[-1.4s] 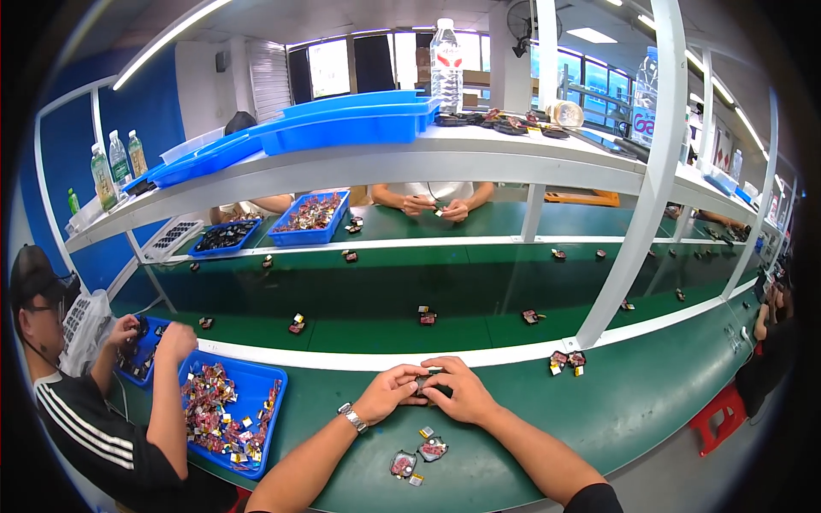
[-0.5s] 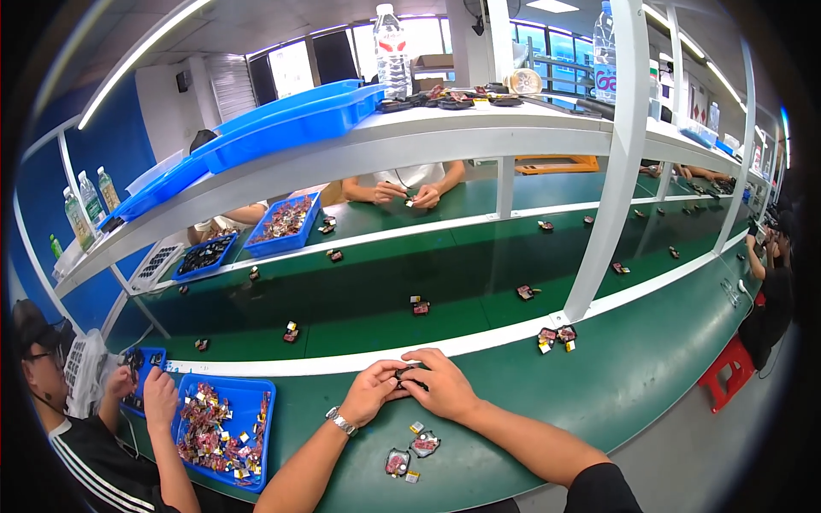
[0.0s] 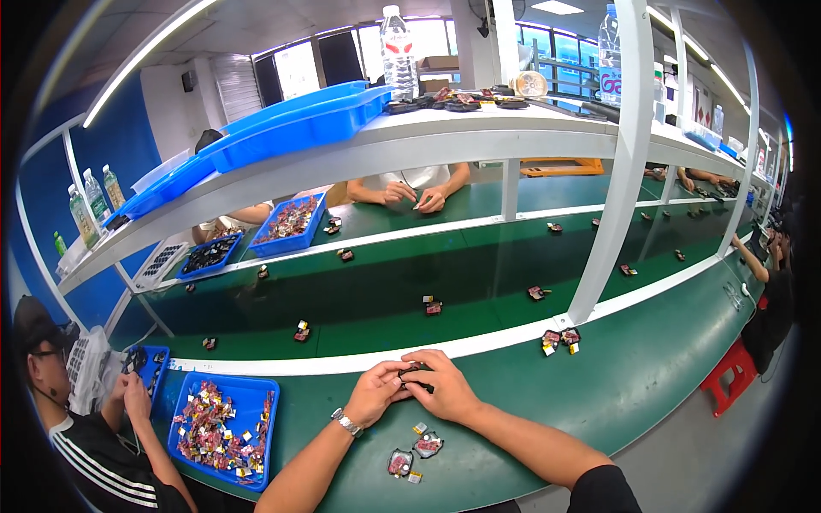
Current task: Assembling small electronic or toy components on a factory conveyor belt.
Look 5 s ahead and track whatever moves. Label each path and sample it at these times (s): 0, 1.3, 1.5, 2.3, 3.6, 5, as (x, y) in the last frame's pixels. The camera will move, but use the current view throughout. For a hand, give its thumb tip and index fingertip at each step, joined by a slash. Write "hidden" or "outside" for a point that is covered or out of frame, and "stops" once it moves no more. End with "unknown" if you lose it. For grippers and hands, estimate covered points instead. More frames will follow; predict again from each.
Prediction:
black casing with red circuit board: (410, 376) (403, 372) (405, 374) (408, 375) (497, 312) (497, 312)
black casing with red circuit board: (432, 307) (432, 307) (432, 307) (432, 307) (449, 336) (416, 384)
right hand: (409, 387)/(404, 377) (415, 383)/(410, 373) (416, 382)/(411, 372) (420, 379)/(415, 372) (454, 348)/(460, 320) (426, 394)/(422, 388)

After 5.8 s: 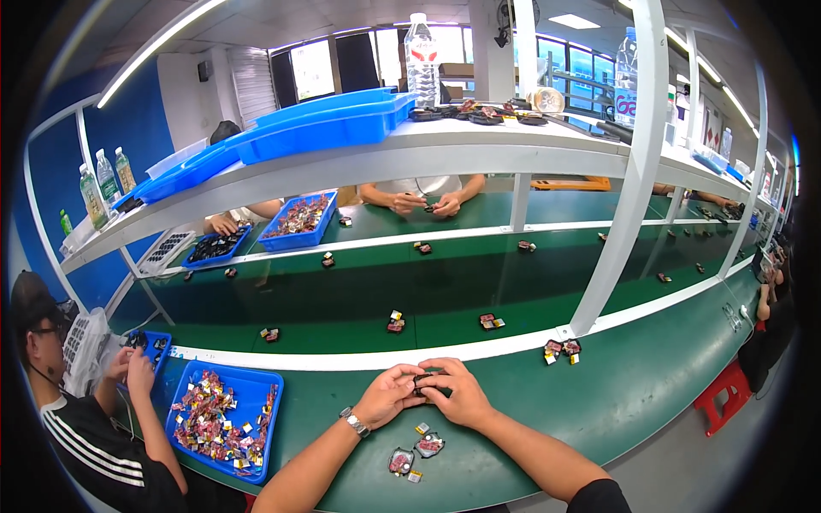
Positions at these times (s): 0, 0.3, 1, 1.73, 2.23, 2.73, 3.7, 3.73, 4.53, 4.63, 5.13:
black casing with red circuit board: (421, 383) (419, 383) (442, 377) (444, 375) (442, 375) (416, 378) (431, 381) (433, 381) (392, 345) stops
black casing with red circuit board: (395, 324) (395, 324) (395, 324) (395, 324) (395, 324) (395, 324) (395, 324) (395, 324) (465, 312) (467, 314) (462, 337)
left hand: (412, 383)/(421, 373) (412, 383)/(420, 373) (407, 384)/(411, 372) (403, 382)/(407, 370) (408, 381)/(412, 368) (414, 381)/(420, 370) (416, 381)/(420, 373) (415, 381)/(420, 374) (396, 370)/(403, 365) (395, 370)/(402, 365) (393, 364)/(397, 359)
right hand: (426, 390)/(421, 384) (425, 391)/(420, 384) (421, 392)/(417, 382) (420, 393)/(416, 382) (425, 391)/(424, 382) (429, 389)/(426, 381) (427, 384)/(427, 371) (427, 385)/(426, 371) (442, 323)/(449, 314) (462, 317)/(477, 305) (460, 344)/(473, 330)

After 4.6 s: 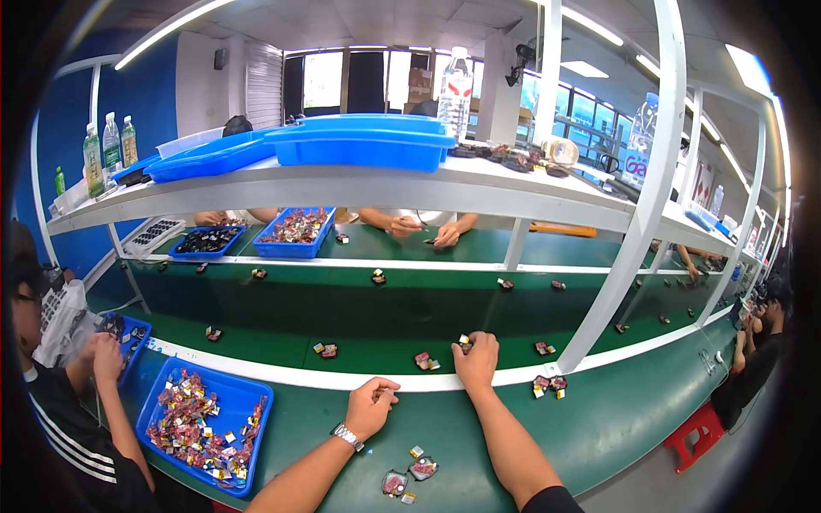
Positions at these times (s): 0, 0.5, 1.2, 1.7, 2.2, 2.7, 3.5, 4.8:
black casing with red circuit board: (464, 345) (465, 372) (421, 416) (416, 418) (412, 417) (415, 419) (428, 419) (437, 413)
left hand: (389, 392)/(396, 388) (388, 386)/(391, 382) (399, 411)/(407, 396) (404, 419)/(411, 402) (401, 420)/(409, 402) (402, 421)/(410, 403) (404, 421)/(411, 409) (397, 414)/(403, 405)
right hand: (456, 347)/(472, 338) (454, 373)/(468, 360) (412, 415)/(419, 401) (416, 417)/(416, 408) (419, 423)/(412, 411) (419, 428)/(414, 419) (416, 429)/(415, 422) (409, 426)/(403, 416)

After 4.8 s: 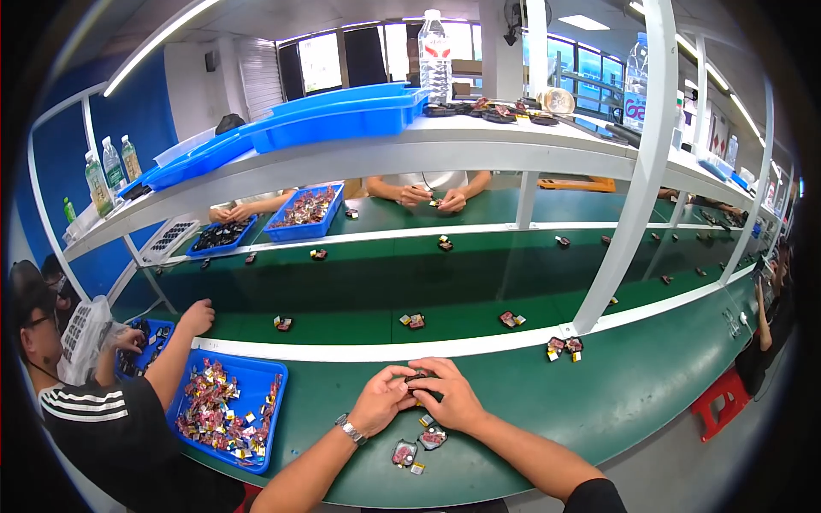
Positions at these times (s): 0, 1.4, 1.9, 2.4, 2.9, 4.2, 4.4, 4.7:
black casing with red circuit board: (414, 381) (410, 380) (413, 385) (413, 384) (417, 385) (464, 315) stops
black casing with red circuit board: (413, 321) (413, 321) (413, 321) (413, 321) (413, 321) (463, 324) (416, 372) (399, 367)
right hand: (417, 394)/(410, 384) (419, 391)/(418, 382) (424, 388)/(419, 380) (422, 387)/(418, 380) (418, 384)/(418, 373) (466, 337)/(477, 318) (435, 390)/(430, 360) (429, 391)/(426, 364)

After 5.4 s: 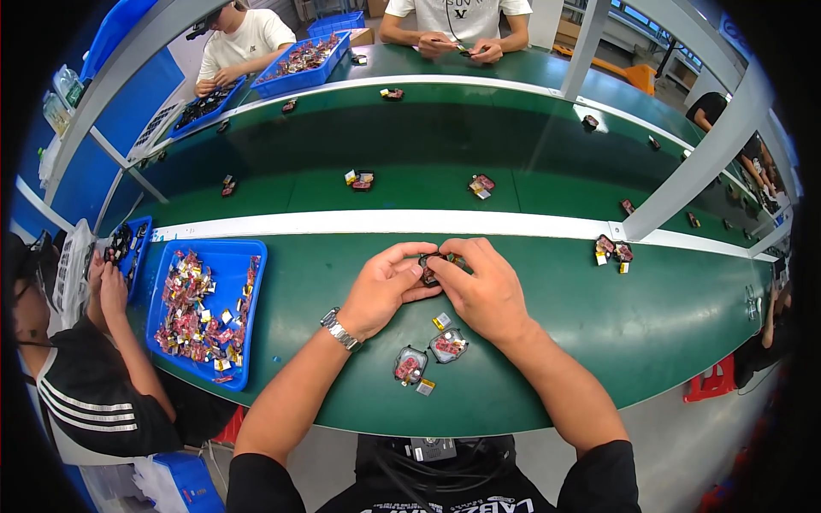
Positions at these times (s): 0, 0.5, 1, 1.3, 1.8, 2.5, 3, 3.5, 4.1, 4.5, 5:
black casing with red circuit board: (431, 268) (438, 280) (449, 287) (454, 289) (447, 284) (455, 281) (463, 280) (463, 282) (448, 287) stops
right hand: (448, 277)/(441, 264) (444, 285)/(442, 274) (438, 290)/(435, 279) (435, 285)/(435, 277) (429, 284)/(423, 269) (431, 282)/(425, 272) (432, 280)/(425, 269) (433, 277)/(424, 264) (435, 281)/(430, 269) stops

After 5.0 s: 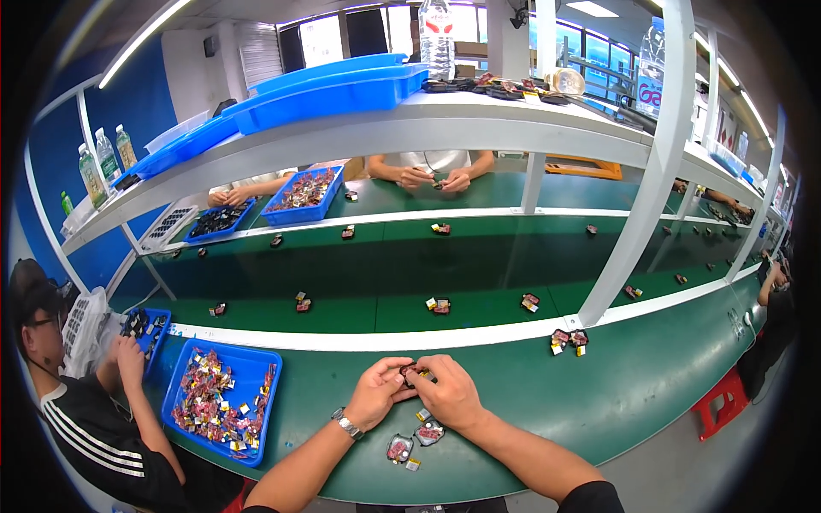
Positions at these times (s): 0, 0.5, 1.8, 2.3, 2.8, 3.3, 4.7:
black casing with red circuit board: (410, 374) (409, 380) (420, 363) (419, 317) stops
black casing with red circuit board: (440, 307) (440, 307) (440, 307) (447, 306) (460, 321) (357, 381) (380, 368)
right hand: (419, 382)/(413, 373) (419, 378)/(421, 367) (432, 358)/(433, 351) (459, 307)/(469, 296) (468, 324)/(482, 306) (423, 392)/(409, 375) (421, 383)/(420, 376)

